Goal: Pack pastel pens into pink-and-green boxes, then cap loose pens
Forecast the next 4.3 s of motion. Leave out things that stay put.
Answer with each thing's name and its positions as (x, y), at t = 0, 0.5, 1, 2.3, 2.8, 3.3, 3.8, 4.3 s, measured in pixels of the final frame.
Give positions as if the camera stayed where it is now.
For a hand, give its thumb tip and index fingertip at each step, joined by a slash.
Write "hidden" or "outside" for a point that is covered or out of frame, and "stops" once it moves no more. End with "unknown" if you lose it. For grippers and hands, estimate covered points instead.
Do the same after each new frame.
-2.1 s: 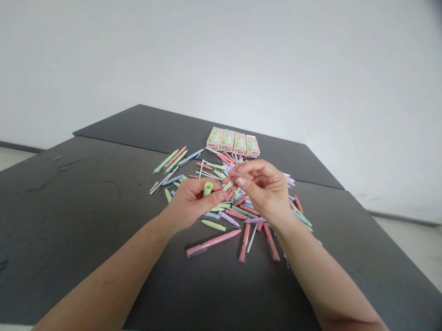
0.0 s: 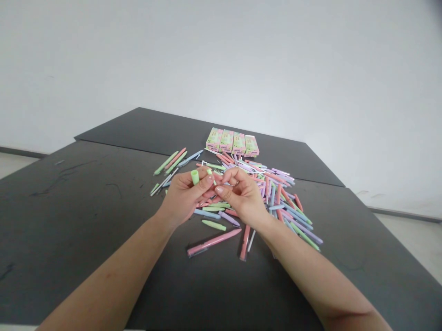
green pen barrel: (195, 177) (198, 180) (199, 180) (219, 191) (221, 187) (222, 187) (206, 177) (208, 180)
small green pen clicker: (209, 172) (212, 175) (216, 178) (225, 181) hidden hidden hidden hidden
left hand: (216, 179)/(220, 182) (218, 183)/(217, 190) (218, 183)/(222, 173) (224, 185)/(226, 197) (222, 183)/(223, 198) (224, 184)/(223, 199) (211, 171)/(215, 180) (212, 171)/(218, 181)
right hand: (220, 190)/(224, 185) (217, 188)/(227, 185) (219, 186)/(221, 179) (227, 177)/(222, 172) (226, 177)/(220, 174) (228, 181)/(218, 178) (251, 162)/(243, 161) (233, 187)/(237, 189)

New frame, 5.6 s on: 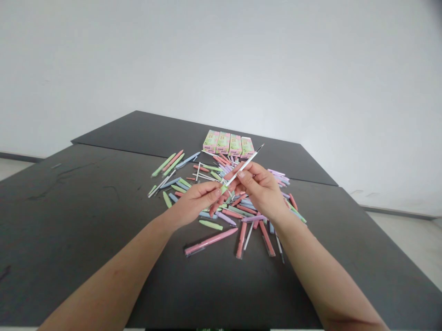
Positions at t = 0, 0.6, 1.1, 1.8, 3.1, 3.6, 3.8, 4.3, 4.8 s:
green pen barrel: (222, 190) (222, 188) (223, 190) (155, 160) (153, 163) (158, 170) (163, 173) hidden hidden
white ink refill: (244, 165) (234, 175) (231, 177) (153, 131) (156, 134) (170, 145) (174, 149) (194, 171) (225, 177)
left hand: (226, 192)/(223, 204) (223, 190)/(224, 202) (225, 191)/(224, 199) (156, 146)/(164, 150) (157, 151)/(163, 154) (167, 160)/(171, 164) (169, 166)/(172, 171) (189, 180)/(188, 190) (218, 185)/(219, 192)
right hand: (240, 174)/(233, 174) (232, 179)/(225, 176) (230, 178)/(230, 184) (209, 177)/(196, 174) (201, 180)/(198, 180) (170, 191)/(169, 191) (169, 188)/(170, 190) (194, 176)/(195, 179) (250, 161)/(246, 157)

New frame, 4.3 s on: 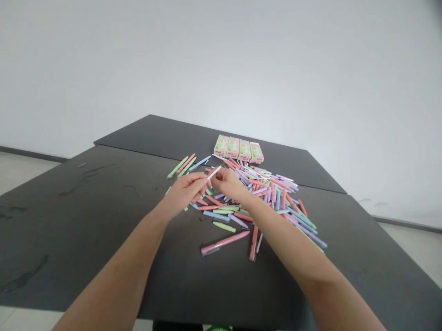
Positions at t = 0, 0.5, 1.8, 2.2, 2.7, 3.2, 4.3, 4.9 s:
white ink refill: (213, 174) (242, 180) (239, 186) (241, 185) (239, 189) (237, 183) (237, 182) (241, 186)
small metal spring: hidden (263, 174) (256, 176) (252, 179) (250, 182) (245, 176) hidden hidden
left hand: (209, 181)/(207, 191) (236, 187)/(236, 194) (233, 192)/(233, 201) (235, 193)/(237, 199) (236, 195)/(237, 202) (233, 190)/(234, 198) (231, 189)/(236, 192) (233, 192)/(240, 197)
right hand: (210, 178)/(210, 181) (268, 166)/(262, 162) (260, 173)/(257, 170) (255, 179)/(250, 176) (250, 180)/(246, 182) (251, 179)/(244, 179) (276, 166)/(274, 168) (275, 168)/(274, 164)

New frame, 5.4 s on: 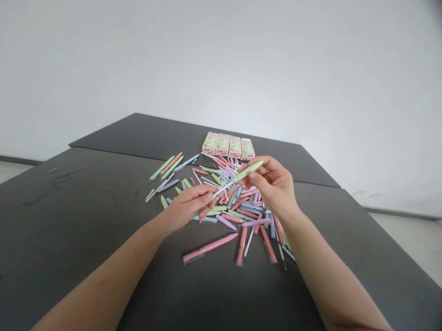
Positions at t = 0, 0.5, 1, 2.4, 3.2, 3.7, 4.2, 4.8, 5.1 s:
green tapered pen grip section: (248, 171) (248, 173) (247, 173) (248, 175) (248, 177) (249, 174) (265, 163) (240, 219) (239, 297)
right hand: (249, 174)/(250, 168) (247, 178)/(250, 170) (246, 179)/(247, 170) (248, 181)/(248, 173) (244, 184)/(246, 175) (243, 181)/(244, 175) (262, 166)/(261, 164) (230, 218)/(224, 219) (222, 325)/(209, 310)

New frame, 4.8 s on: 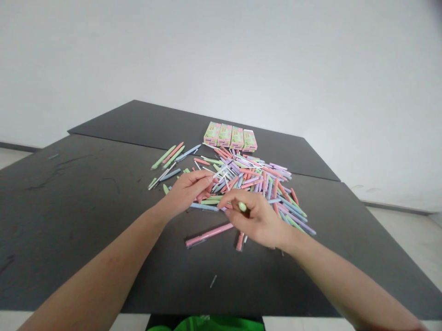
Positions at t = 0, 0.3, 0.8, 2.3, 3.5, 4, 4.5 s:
white ink refill: (220, 172) (220, 171) (223, 171) (227, 181) stops
small metal spring: (213, 281) (213, 281) hidden (243, 168) (239, 170) stops
green tapered pen grip section: (242, 206) (239, 276) (231, 279) (281, 168) (265, 171) (275, 157) (269, 159)
left hand: (216, 179)/(216, 187) (215, 179)/(216, 187) (217, 181)/(217, 188) (218, 186)/(220, 197) (219, 186)/(224, 194) (221, 186)/(222, 197) (221, 187)/(222, 199)
right hand: (232, 204)/(227, 205) (223, 299)/(211, 286) (223, 280)/(219, 280) (255, 164)/(254, 161) (243, 169)/(239, 169) (274, 152)/(269, 158) (273, 150)/(261, 159)

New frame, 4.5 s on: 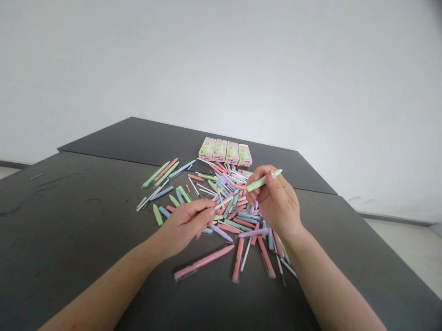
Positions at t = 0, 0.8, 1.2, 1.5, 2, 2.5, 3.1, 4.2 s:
green tapered pen grip section: (264, 180) (253, 188) (238, 196) (235, 196) (233, 199) (233, 199) (234, 202) (232, 207)
left hand: (216, 210)/(216, 223) (218, 211)/(220, 223) (219, 211)/(226, 214) (218, 215)/(227, 209) (211, 212)/(220, 204) (211, 210)/(222, 205) (212, 214)/(222, 205) (210, 214)/(216, 210)
right hand: (268, 171)/(256, 180) (255, 182)/(244, 189) (237, 192)/(231, 199) (232, 196)/(229, 198) (225, 204)/(224, 201) (224, 206)/(223, 201) (224, 213)/(223, 205) (226, 212)/(223, 209)

